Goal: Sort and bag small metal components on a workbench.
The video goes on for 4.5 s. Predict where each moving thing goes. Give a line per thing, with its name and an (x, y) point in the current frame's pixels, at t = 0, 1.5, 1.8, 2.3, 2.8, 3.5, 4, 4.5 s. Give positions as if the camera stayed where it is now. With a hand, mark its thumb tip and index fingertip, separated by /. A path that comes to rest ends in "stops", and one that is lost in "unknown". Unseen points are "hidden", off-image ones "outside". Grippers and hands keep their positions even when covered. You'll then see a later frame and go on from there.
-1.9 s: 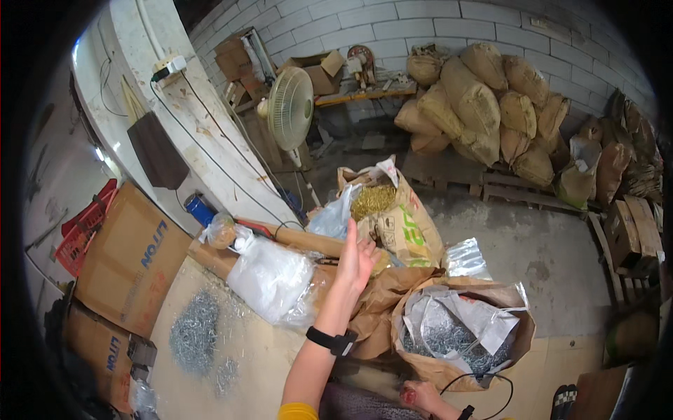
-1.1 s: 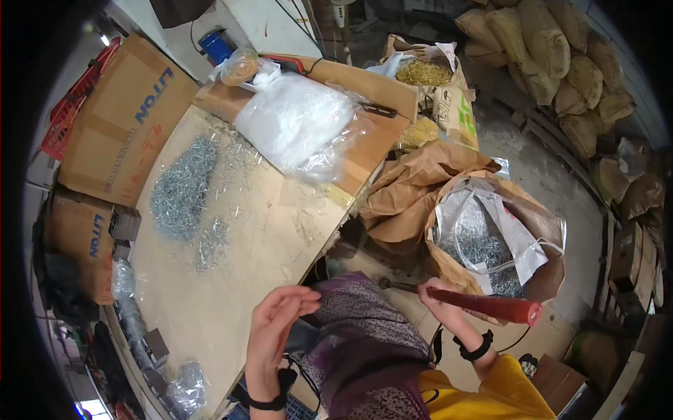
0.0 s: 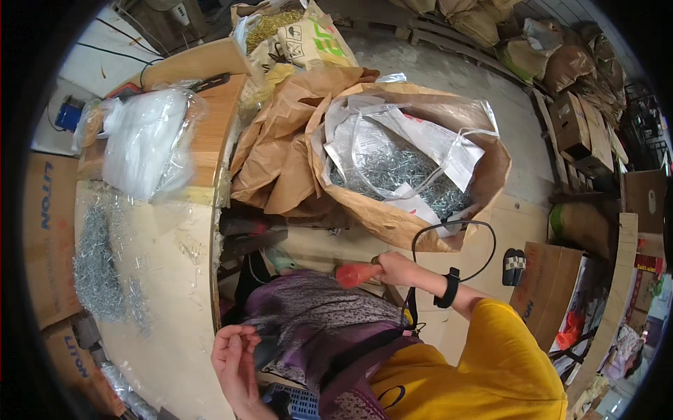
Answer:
red-handled magnetic pickup stick: (363, 272) (373, 278) (346, 266) (340, 255) (328, 265) (337, 271) (339, 269) (355, 253)
left hand: (234, 337)/(239, 327) (235, 340)/(241, 331) (233, 339)/(240, 330) (230, 343)/(238, 334) (234, 338)/(240, 329) (237, 339)/(242, 331) (238, 338)/(242, 330) (250, 319)/(255, 310)
right hand: (375, 277)/(375, 271) (354, 275)/(350, 270) (326, 267)/(320, 265) (325, 262)/(320, 260) (307, 269)/(299, 266) (318, 275)/(310, 271) (323, 268)/(315, 265) (327, 267)/(329, 254)

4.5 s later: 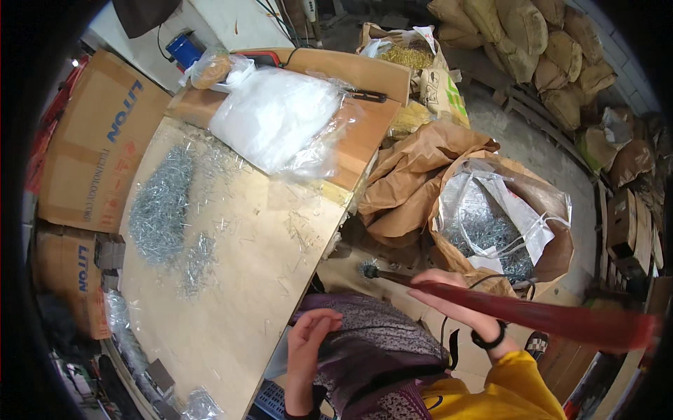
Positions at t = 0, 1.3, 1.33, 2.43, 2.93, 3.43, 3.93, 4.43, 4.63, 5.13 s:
red-handled magnetic pickup stick: (442, 291) (470, 179) (465, 174) (409, 42) (390, 12) hidden hidden hidden hidden hidden
left hand: (326, 320)/(332, 313) (183, 206)/(179, 210) (179, 206)/(175, 210) (273, 318)/(251, 307) (269, 318)/(249, 308) (266, 322)/(251, 312) (283, 313)/(259, 298) (175, 265)/(147, 251) (178, 243)/(147, 236) (180, 251)/(153, 235)
right hand: (413, 295)/(418, 285) (644, 200)/(636, 193) (641, 193)/(633, 186) (393, 38)/(400, 41) (374, 16)/(386, 18) (366, 68)/(366, 69) (302, 81)/(296, 71) (207, 170)/(198, 167) (195, 164)/(168, 156) (211, 187)/(188, 172)

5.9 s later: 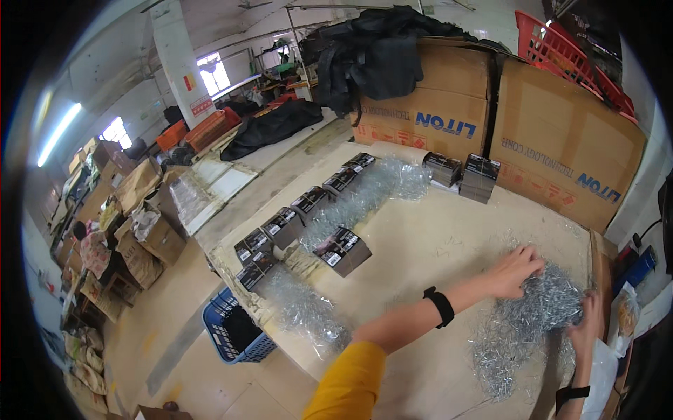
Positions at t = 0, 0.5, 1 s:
tangled pile of silver metal pins: (543, 297) (579, 255) (584, 235)
left hand: (518, 290)/(534, 274) (554, 239)/(568, 212) (547, 213)/(567, 195)
right hand: (573, 323)/(583, 303) (609, 282)/(625, 262) (606, 287)/(621, 272)

